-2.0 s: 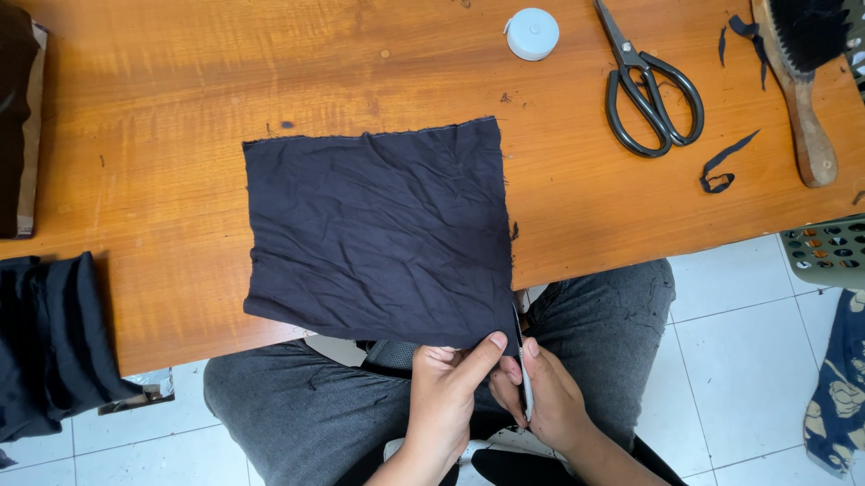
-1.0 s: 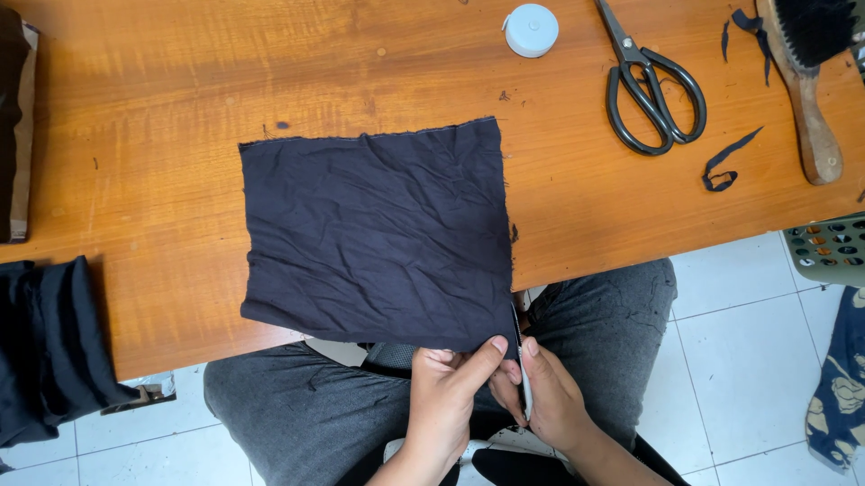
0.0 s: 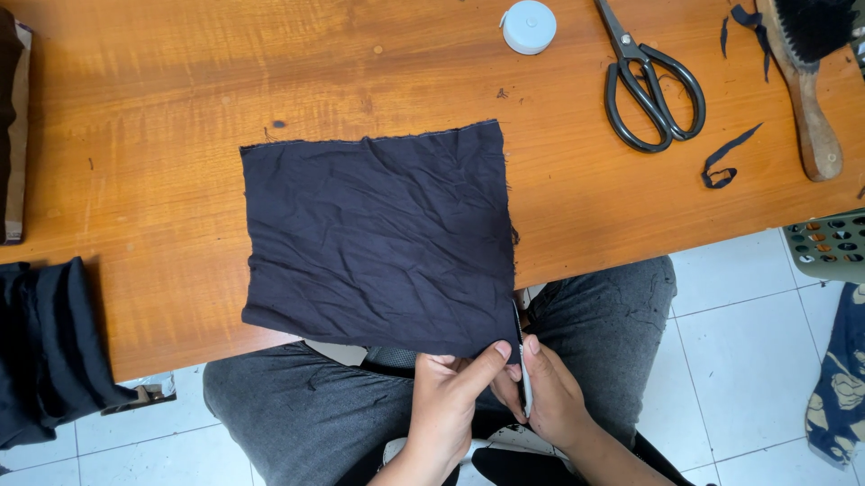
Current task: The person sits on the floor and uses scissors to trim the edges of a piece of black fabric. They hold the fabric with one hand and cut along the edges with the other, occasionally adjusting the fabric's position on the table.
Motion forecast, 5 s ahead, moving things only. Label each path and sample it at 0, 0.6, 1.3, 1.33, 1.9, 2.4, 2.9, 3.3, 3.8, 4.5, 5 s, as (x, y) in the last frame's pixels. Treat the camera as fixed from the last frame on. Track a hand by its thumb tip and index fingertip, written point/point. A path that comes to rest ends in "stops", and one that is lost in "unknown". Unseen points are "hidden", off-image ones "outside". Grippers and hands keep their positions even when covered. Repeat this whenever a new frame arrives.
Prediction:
black rectangular fabric piece: (380, 238) (383, 240) (383, 242) (383, 242) (388, 248) (391, 253) (392, 255) (394, 259) (395, 258) (377, 245) (367, 241)
small white-handled thread snips: (523, 358) (525, 357) (526, 356) (526, 356) (526, 355) (527, 354) (528, 354) (529, 351) (532, 349) (530, 339) (537, 323)
left hand: (510, 344)/(514, 370) (514, 347)/(513, 369) (513, 351)/(514, 369) (513, 352)/(513, 369) (517, 355)/(510, 370) (519, 361)/(512, 375) (522, 363)/(515, 368) (529, 366)/(521, 349) (524, 452)/(502, 414) (492, 319)/(458, 187) (493, 315)/(478, 210)
right hand: (527, 339)/(516, 403) (528, 339)/(515, 398) (528, 338)/(520, 401) (528, 338)/(520, 400) (529, 333)/(520, 401) (532, 333)/(521, 390) (533, 332)/(515, 390) (534, 330)/(513, 387) (540, 327)/(512, 370) (538, 314)/(518, 360) (539, 288)/(529, 342)

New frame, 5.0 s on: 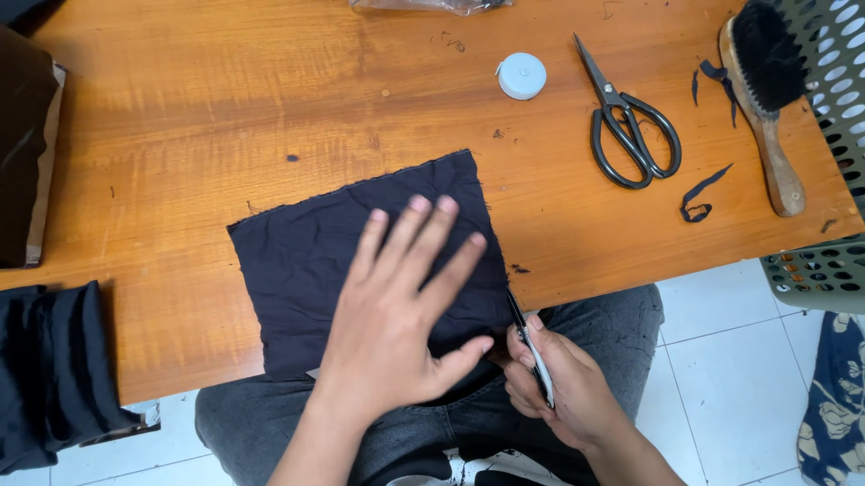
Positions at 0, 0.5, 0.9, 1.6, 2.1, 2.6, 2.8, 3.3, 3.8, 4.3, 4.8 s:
black rectangular fabric piece: (372, 269) (370, 273) (371, 273) (372, 273) (373, 274) (373, 273) (373, 273) (374, 275) (375, 277) (379, 280) (381, 285)
left hand: (493, 340)/(480, 243) (479, 341)/(481, 327) (472, 340)/(477, 331) (465, 346)/(484, 338) (470, 348)/(487, 340) (470, 352)/(490, 343) (469, 354)/(491, 344) (470, 358)/(493, 349) (473, 361)/(492, 356) (475, 366)/(493, 361) (476, 372)/(494, 368)
right hand: (534, 315)/(525, 367) (532, 317)/(525, 370) (531, 319)/(523, 373) (525, 320)/(514, 372) (524, 317)/(510, 369) (523, 314)/(510, 366) (522, 314)/(509, 367) (522, 312)/(516, 371) (520, 310)/(525, 385) (526, 311)/(516, 367) (526, 312)/(518, 371)

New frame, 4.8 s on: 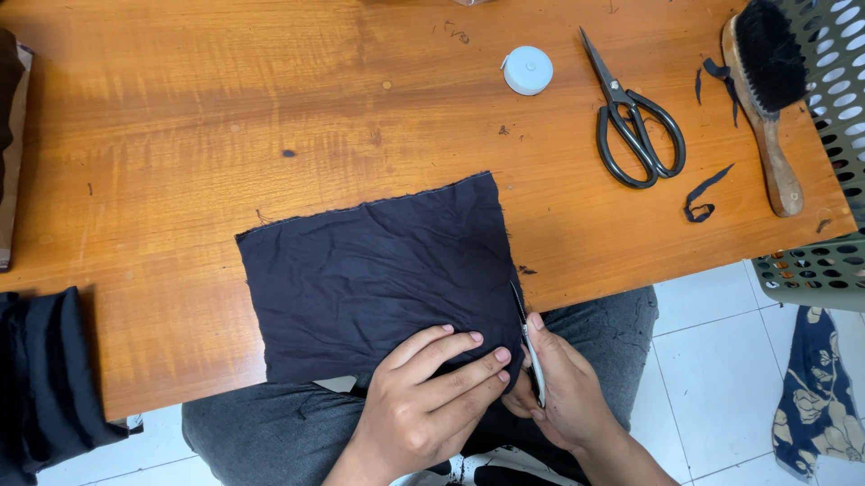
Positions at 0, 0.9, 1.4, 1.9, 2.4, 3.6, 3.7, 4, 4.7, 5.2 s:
black rectangular fabric piece: (384, 289) (389, 293) (389, 296) (391, 298) (343, 282) (304, 270) (309, 270) (309, 276) (315, 259) (304, 266)
small white-handled thread snips: (531, 344) (530, 342) (529, 342) (531, 344) (588, 337) (547, 369) (570, 343) (492, 260) (676, 283) (509, 325)
thin black fabric offcut: hidden hidden hidden hidden (546, 274) (494, 247) (494, 247) (474, 245) (598, 270) (598, 270)
left hand: (491, 385)/(509, 379) (497, 393)/(513, 388) (496, 396)/(513, 391) (501, 406)/(507, 374) (436, 293)/(386, 204) (453, 287)/(382, 171) (455, 288)/(381, 169) (457, 296)/(410, 188) (474, 318)/(416, 173) (448, 305)/(428, 200)
right hand: (534, 316)/(527, 378) (531, 314)/(531, 376) (531, 314)/(536, 373) (535, 313)/(533, 368) (602, 315)/(572, 353) (501, 339)/(537, 371) (525, 306)/(565, 349) (480, 252)/(488, 241) (670, 261)/(660, 280) (509, 310)/(488, 344)

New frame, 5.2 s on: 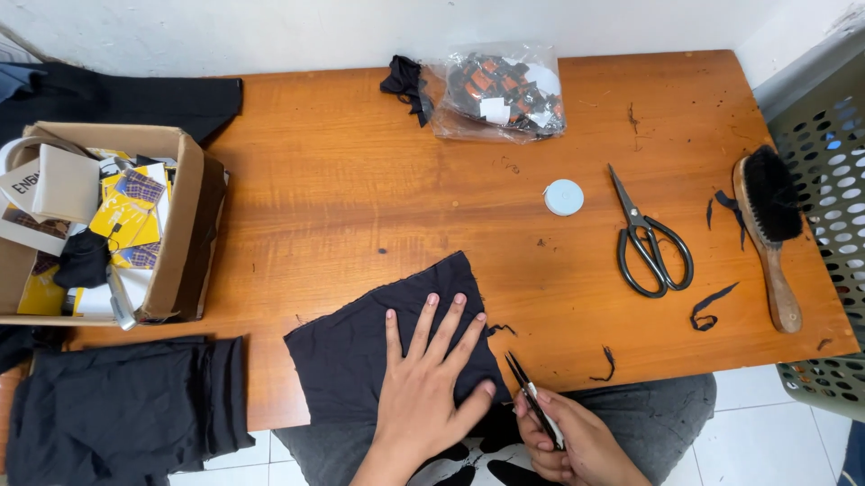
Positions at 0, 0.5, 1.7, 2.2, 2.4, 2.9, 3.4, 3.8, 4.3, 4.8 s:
small white-handled thread snips: (535, 402) (533, 386) (505, 371) (501, 370) (501, 369) (501, 365) (497, 363) stops
left hand: (491, 388)/(484, 314) (511, 384)/(471, 294) (512, 391)/(462, 285) (509, 387)/(460, 285) (508, 384)/(462, 285) (507, 387)/(462, 286) (506, 387)/(461, 286) (505, 387)/(461, 285) (502, 386)/(461, 286) (499, 382)/(461, 285)
right hand: (536, 390)/(518, 415) (533, 405)/(532, 370) (508, 385)/(501, 358) (509, 382)/(498, 358) (508, 381)/(497, 358) (508, 376)/(497, 354) (506, 373)/(495, 349) (504, 371)/(494, 347) (502, 368)/(492, 344) (500, 367)/(490, 341)

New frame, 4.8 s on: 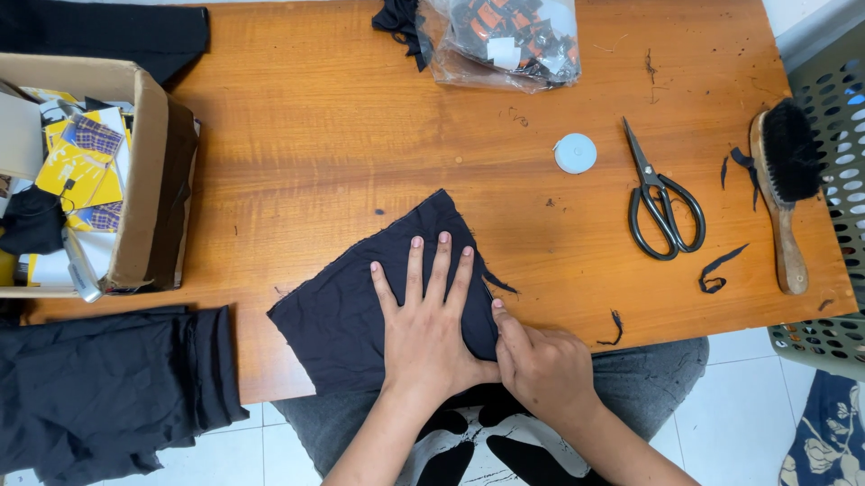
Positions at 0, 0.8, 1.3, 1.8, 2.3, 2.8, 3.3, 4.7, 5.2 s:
small white-handled thread snips: (500, 324) (500, 324) (499, 324) (499, 323) (500, 321) (513, 312) (527, 337) (504, 318) (504, 319)
left hand: (506, 347)/(468, 246) (510, 350)/(467, 247) (510, 351)/(467, 247) (510, 351)/(468, 247) (509, 351)/(468, 247) (521, 372)/(473, 249) (487, 308)/(478, 267) (504, 332)/(475, 246) (504, 341)/(475, 245)
right hand: (507, 332)/(497, 305) (507, 332)/(497, 305) (506, 333)/(496, 307) (505, 332)/(497, 306) (505, 331)/(497, 305) (527, 320)/(519, 304) (529, 355)/(531, 325) (506, 333)/(500, 305) (505, 332)/(499, 302)

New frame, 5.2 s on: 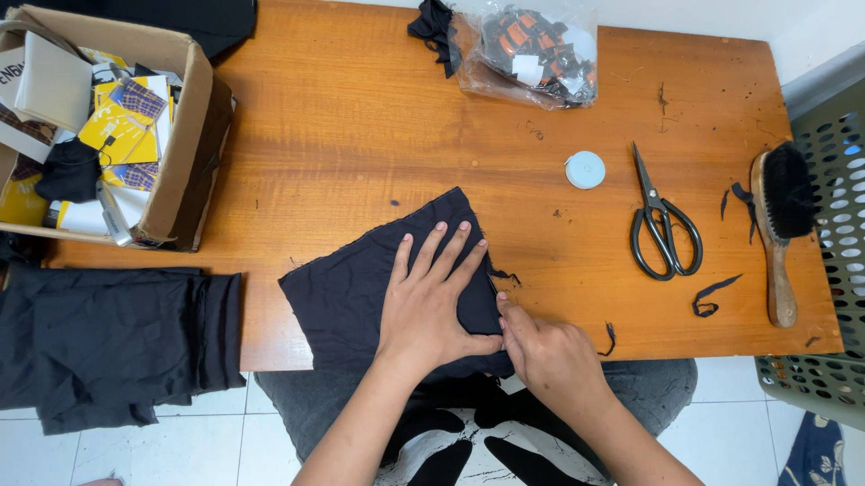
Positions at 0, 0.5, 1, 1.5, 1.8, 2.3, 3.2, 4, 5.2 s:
left hand: (503, 335)/(485, 240) (505, 337)/(485, 240) (506, 340)/(485, 241) (505, 338)/(484, 241) (502, 342)/(490, 261) (506, 344)/(494, 259) stops

